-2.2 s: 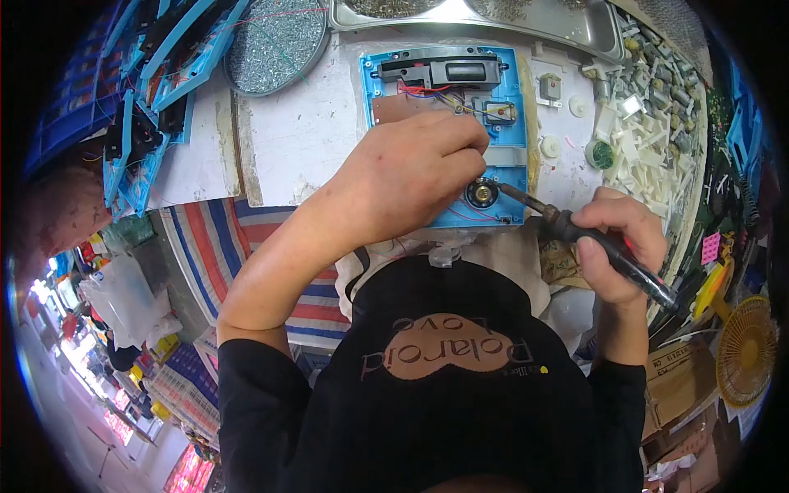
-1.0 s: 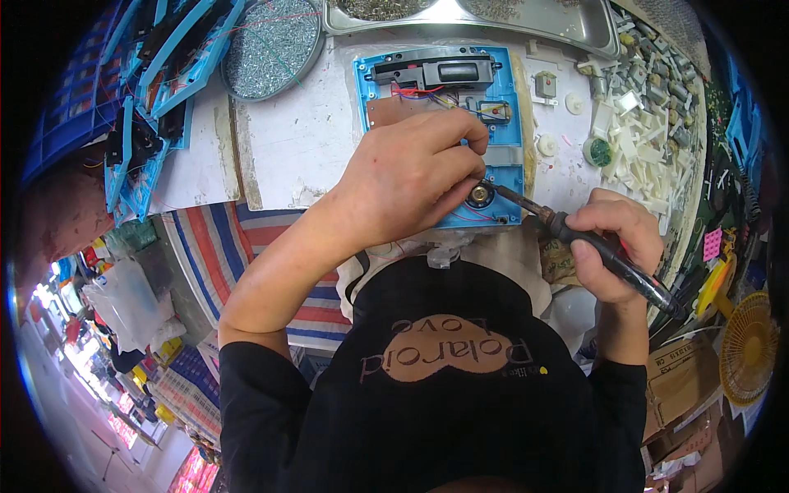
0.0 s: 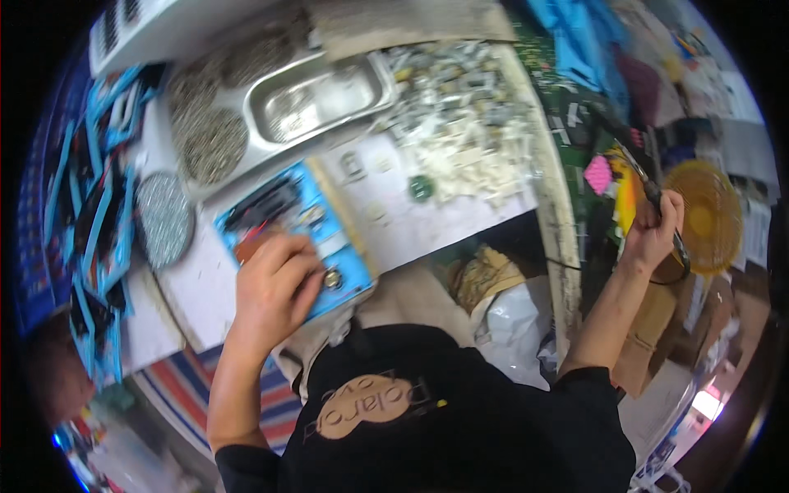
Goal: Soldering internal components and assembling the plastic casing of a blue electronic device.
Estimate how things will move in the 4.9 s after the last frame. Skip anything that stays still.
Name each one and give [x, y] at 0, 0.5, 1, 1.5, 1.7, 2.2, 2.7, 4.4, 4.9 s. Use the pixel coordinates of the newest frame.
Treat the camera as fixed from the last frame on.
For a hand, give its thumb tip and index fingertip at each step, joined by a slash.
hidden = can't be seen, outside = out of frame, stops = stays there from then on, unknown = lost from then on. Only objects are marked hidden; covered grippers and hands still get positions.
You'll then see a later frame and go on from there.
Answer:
black-handled soldering iron: [648, 191] [603, 127] stops
blue plastic casing cover: hidden hidden hidden hidden hidden hidden hidden [587, 38] [448, 81]
left hand: [316, 275]/[313, 265] [309, 285]/[308, 269] [310, 276]/[307, 255] [316, 252]/[311, 218] [315, 251]/[311, 219] [299, 238]/[290, 223] [300, 208]/[283, 190] [371, 274]/[330, 212] [371, 264]/[336, 200]
right hand: [665, 197]/[664, 195] [644, 157]/[633, 144] [338, 209]/[354, 198] [332, 205]/[352, 200] [337, 209]/[341, 196] [376, 130]/[390, 123] [616, 29]/[622, 30] [642, 104]/[643, 86] [553, 123]/[546, 105]

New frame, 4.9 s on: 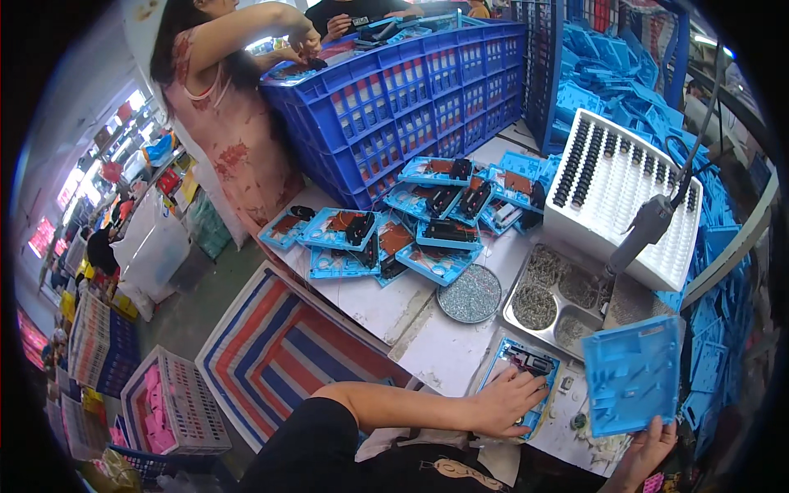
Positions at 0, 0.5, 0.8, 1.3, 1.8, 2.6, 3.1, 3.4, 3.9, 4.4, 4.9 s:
blue plastic casing cover: [632, 375] [610, 342] [626, 319] [542, 298] [677, 395] [552, 347] [516, 391] stops
left hand: [524, 431]/[546, 388] [519, 430]/[539, 388] [518, 412]/[538, 378] [536, 290]/[547, 270] [512, 402]/[527, 379] [541, 342]/[534, 297] [496, 394]/[504, 352] [491, 395]/[497, 354] [477, 402]/[484, 367] [453, 307]/[452, 300] [460, 307]/[457, 306]
right hand: [656, 419]/[659, 410] [638, 389]/[641, 380] [651, 380]/[658, 368] [593, 313]/[627, 271] [663, 445]/[670, 412] [585, 377]/[598, 350] [533, 424]/[554, 395] [531, 421]/[546, 391] [524, 422]/[536, 389] [539, 415]/[541, 395] [487, 299]/[486, 297]

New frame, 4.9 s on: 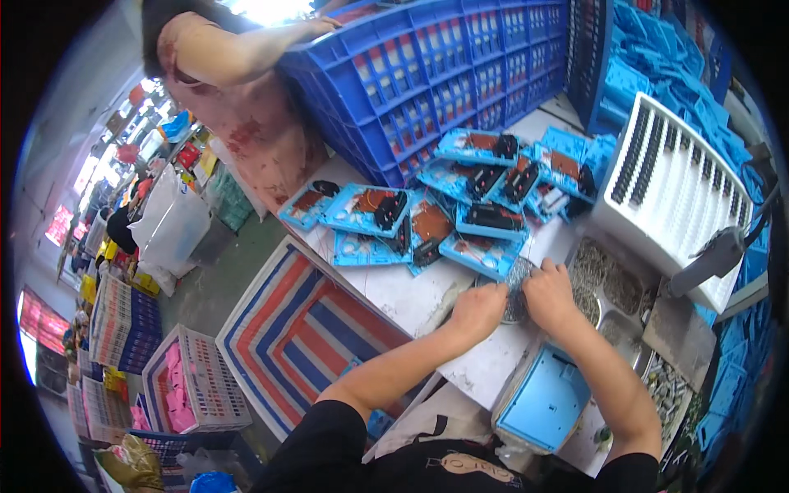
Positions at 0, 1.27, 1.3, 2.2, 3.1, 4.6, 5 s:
left hand: [501, 301]/[498, 298] [520, 367]/[520, 363] [520, 367]/[519, 363] [536, 358]/[541, 355] [495, 357]/[483, 358] [524, 401]/[529, 396] [549, 425]/[556, 421]
right hand: [531, 294]/[530, 291] [604, 389]/[608, 384] [604, 386]/[607, 381] [609, 384]/[610, 369] [517, 300]/[517, 296] [581, 406]/[587, 404] [576, 409]/[585, 397]

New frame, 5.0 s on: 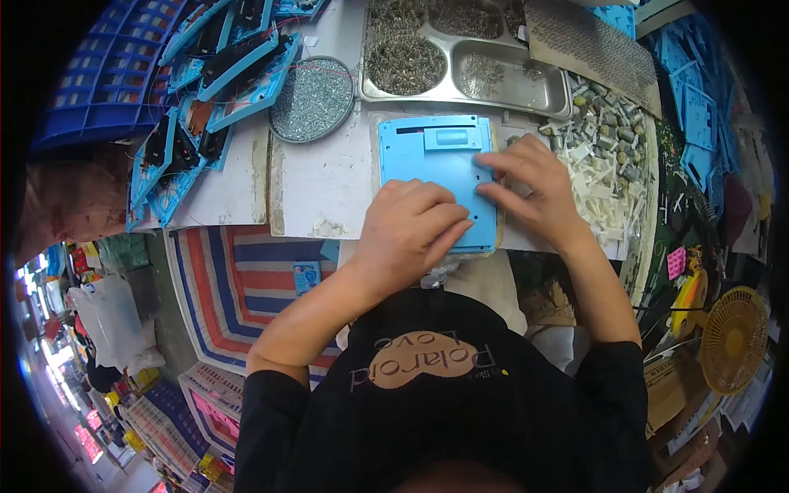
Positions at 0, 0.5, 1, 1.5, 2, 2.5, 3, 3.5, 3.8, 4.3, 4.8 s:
grey electric screwdriver: outside outside outside outside [654, 158] [631, 132] [625, 116] [620, 120] [629, 135] [643, 251] [590, 304]
left hand: [460, 225]/[463, 216] [448, 221]/[454, 205] [324, 120]/[315, 124] [328, 114]/[322, 117] [450, 211]/[452, 199] [442, 206]/[440, 192] [323, 112]/[317, 110] [323, 103]/[315, 106] [321, 106]/[312, 114] [424, 196]/[417, 193] [437, 209]/[444, 196]
right hand: [487, 186]/[485, 165] [530, 179]/[529, 163] outside [496, 4]/outside [582, 194]/[559, 122] [527, 174]/[515, 106] [555, 133]/[550, 94] [552, 133]/[549, 93] [557, 151]/[555, 105] [559, 259]/[570, 212] [488, 282]/[522, 269]

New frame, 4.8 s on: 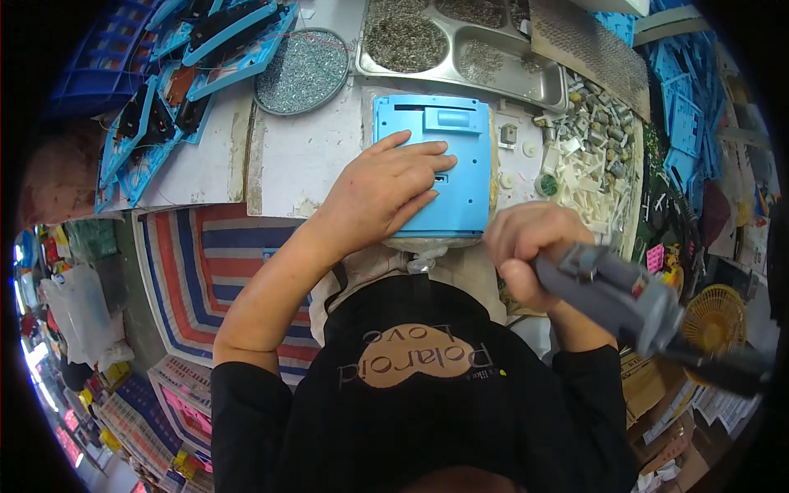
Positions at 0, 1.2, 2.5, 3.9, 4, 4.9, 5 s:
grey electric screwdriver: [592, 288] [570, 119] [573, 92] [588, 12] [594, 18] [639, 38] [640, 42]
left hand: [430, 190]/[439, 177] [435, 201]/[436, 189] [428, 208]/[419, 203] [437, 203]/[438, 191] [433, 201]/[436, 190] [466, 152]/[456, 151] [466, 152]/[455, 151]
right hand: [496, 263]/[528, 251] [494, 152]/[513, 136] [531, 181]/[529, 153] [601, 68]/[567, 16] [583, 65]/[554, 20] [673, 137]/[636, 69] [668, 130]/[635, 70]

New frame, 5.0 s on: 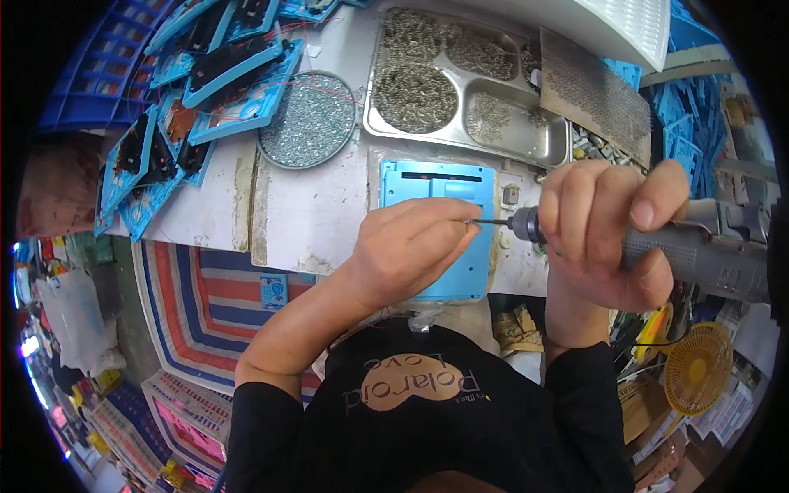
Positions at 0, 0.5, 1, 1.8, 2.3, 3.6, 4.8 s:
grey electric screwdriver: [666, 244] [628, 148] [567, 124] [635, 154] [660, 202] [636, 67] [636, 67]
small silver screw: [470, 222] [489, 153] hidden hidden hidden hidden hidden
left hand: [469, 229]/[459, 233] [454, 262]/[450, 256] [456, 264]/[452, 254] [456, 235]/[466, 214] [480, 228]/[484, 215] [371, 242]/[379, 233] [388, 200]/[381, 197]
right hand: [663, 280]/[650, 216] [563, 155]/[555, 123] [491, 161]/[504, 147] [657, 259]/[641, 178] [661, 296]/[667, 217] [553, 181]/[633, 125] [446, 175]/[432, 157]

